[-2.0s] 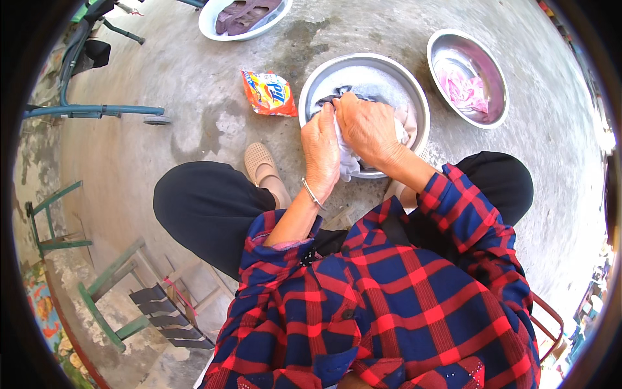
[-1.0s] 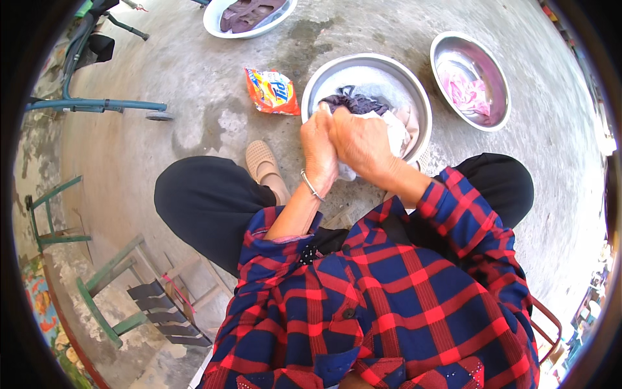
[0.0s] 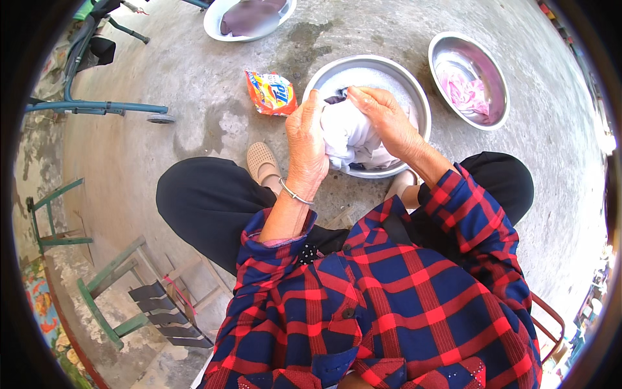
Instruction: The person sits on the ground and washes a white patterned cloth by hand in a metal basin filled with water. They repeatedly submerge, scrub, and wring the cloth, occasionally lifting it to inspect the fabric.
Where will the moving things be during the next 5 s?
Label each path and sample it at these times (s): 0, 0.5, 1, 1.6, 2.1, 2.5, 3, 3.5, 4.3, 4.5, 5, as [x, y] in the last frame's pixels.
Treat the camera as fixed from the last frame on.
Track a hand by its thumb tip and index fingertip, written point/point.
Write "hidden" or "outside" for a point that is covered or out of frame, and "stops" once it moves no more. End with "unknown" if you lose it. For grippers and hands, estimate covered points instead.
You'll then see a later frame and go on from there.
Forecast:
white floral cloth: [348, 131] [354, 151] [396, 132] [357, 117] [339, 124] [355, 117] [340, 169] [351, 154] [352, 153] [385, 137] [384, 136]
left hand: [312, 97]/[326, 100] [328, 107]/[342, 121] [329, 107]/[341, 109] [326, 104]/[335, 104] [303, 94]/[307, 87] [323, 113]/[323, 106] [311, 95]/[325, 103] [325, 103]/[339, 109] [327, 107]/[339, 105] [328, 106]/[337, 111] [317, 109]/[330, 116]
right hand: [352, 92]/[353, 111] [333, 107]/[347, 114] [336, 116]/[343, 119] [383, 68]/[369, 68] [366, 109]/[356, 82] [373, 90]/[363, 87] [325, 128]/[335, 114] [335, 108]/[343, 111] [331, 110]/[338, 112] [324, 122]/[331, 122] [320, 128]/[327, 126]

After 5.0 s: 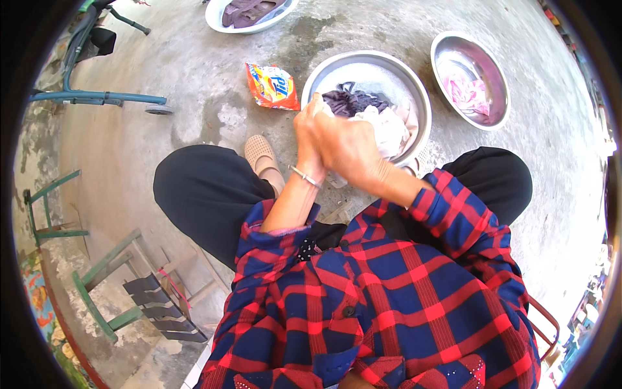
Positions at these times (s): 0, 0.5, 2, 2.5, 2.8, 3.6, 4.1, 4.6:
white floral cloth: [385, 130] [354, 142] [354, 128] [378, 98] [374, 96] [360, 96] [343, 98] [368, 89]
left hand: [317, 102]/[330, 109] [335, 99]/[346, 107] [331, 80]/[342, 89] [334, 85]/[339, 84] [333, 63]/[341, 63] [316, 68]/[321, 70] [313, 51]/[321, 54] [337, 87]/[338, 95]
right hand: [320, 121]/[327, 119] [341, 82]/[351, 91] [359, 64]/[364, 80] [408, 82]/[395, 68] [408, 94]/[401, 89] [412, 84]/[401, 75] [380, 93]/[366, 95] [397, 54]/[400, 65]

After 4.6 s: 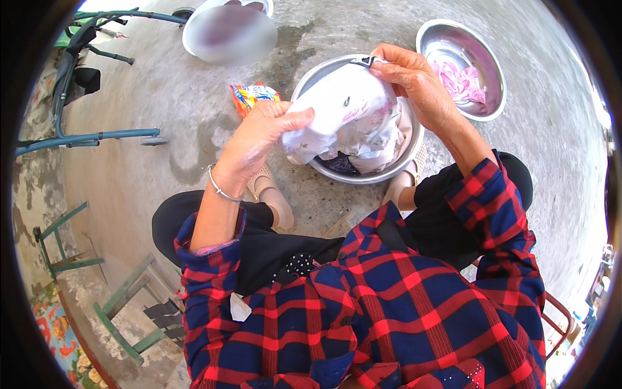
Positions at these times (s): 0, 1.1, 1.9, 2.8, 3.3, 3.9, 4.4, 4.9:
white floral cloth: [346, 111] [342, 118] [339, 134] [324, 109] [330, 102] [308, 110] [325, 100] [331, 99]
left hand: [313, 116]/[317, 120] [302, 103]/[319, 99] [306, 114]/[319, 112] [274, 103]/[281, 65] [281, 96]/[282, 65] [267, 108]/[268, 63] [260, 117]/[269, 70] [269, 118]/[273, 67]
right hand: [372, 68]/[377, 79] [368, 81]/[365, 86] [363, 96]/[357, 93] [363, 83]/[357, 93] [382, 63]/[371, 66] [364, 102]/[353, 102] [379, 58]/[367, 61] [389, 52]/[375, 51]

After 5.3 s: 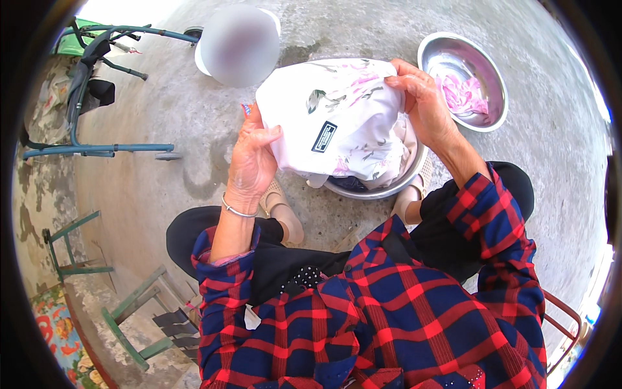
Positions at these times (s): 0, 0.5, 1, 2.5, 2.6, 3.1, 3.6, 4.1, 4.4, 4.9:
white floral cloth: [332, 117] [331, 133] [346, 155] [338, 161] [341, 159] [344, 160] [356, 159] [340, 164] [345, 159] [326, 147]
left hand: [277, 130]/[279, 89] [271, 129]/[274, 106] [326, 166]/[312, 136] [325, 152]/[334, 148] [323, 152]/[333, 147] [320, 149]/[337, 140] [317, 152]/[333, 142] [308, 149]/[326, 140] [314, 144]/[327, 135] [270, 123]/[282, 109]
right hand: [392, 81]/[382, 79] [381, 114]/[371, 113] [382, 144]/[379, 135] [281, 132]/[280, 129] [281, 128]/[282, 126] [363, 170]/[349, 152] [362, 185]/[349, 159] [364, 162]/[358, 146] [359, 147]/[352, 138] [334, 117]/[327, 119]

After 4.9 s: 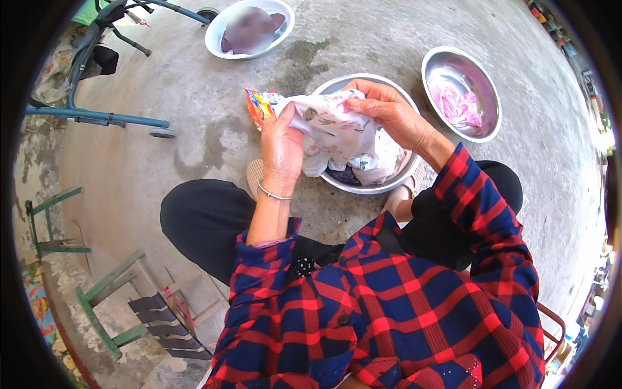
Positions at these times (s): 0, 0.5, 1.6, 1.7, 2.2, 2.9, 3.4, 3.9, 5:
white floral cloth: [338, 130] [347, 133] [382, 142] [383, 141] [363, 169] [354, 162] [355, 165] [350, 164] [386, 146]
left hand: [286, 100]/[298, 90] [319, 102]/[321, 99] [302, 102]/[318, 118] [307, 104]/[320, 122] [316, 112]/[332, 121] [314, 111]/[332, 118] [314, 112]/[330, 117] [312, 109]/[330, 113] [309, 115]/[324, 116]
right hand: [351, 101]/[343, 104] [344, 104]/[342, 107] [326, 134]/[337, 128] [322, 143]/[332, 138] [331, 130]/[337, 131] [330, 128]/[337, 127] [329, 130]/[333, 126] [329, 129]/[336, 126] [320, 136]/[329, 133]

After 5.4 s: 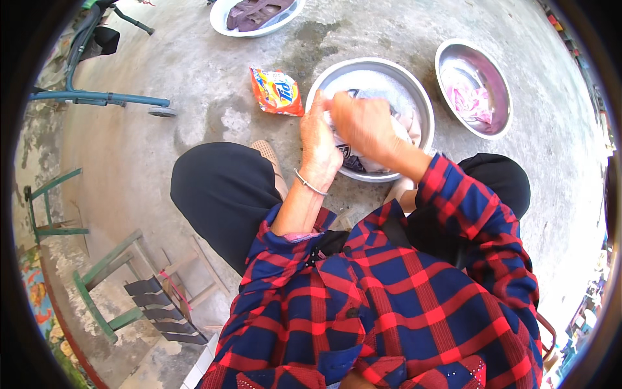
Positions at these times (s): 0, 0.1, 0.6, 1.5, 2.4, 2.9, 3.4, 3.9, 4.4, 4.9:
white floral cloth: [362, 158] [399, 133] [397, 133] [356, 154] [357, 111] [351, 116] [374, 107] [375, 98] stops
left hand: [320, 93]/[333, 94] [319, 91]/[333, 91] [322, 92]/[337, 96] [327, 95]/[338, 94] [294, 75]/[299, 65] [288, 74]/[288, 64] [339, 92]/[336, 80] [307, 84]/[317, 73] [297, 81]/[312, 68] [304, 81]/[316, 73]
right hand: [334, 115]/[342, 109] [328, 122]/[336, 112] [326, 120]/[338, 118] [331, 106]/[346, 111] [391, 84]/[389, 78] [383, 88]/[381, 91] [402, 54]/[388, 57] [429, 48]/[417, 44] [427, 48]/[416, 44] [432, 43]/[414, 46]

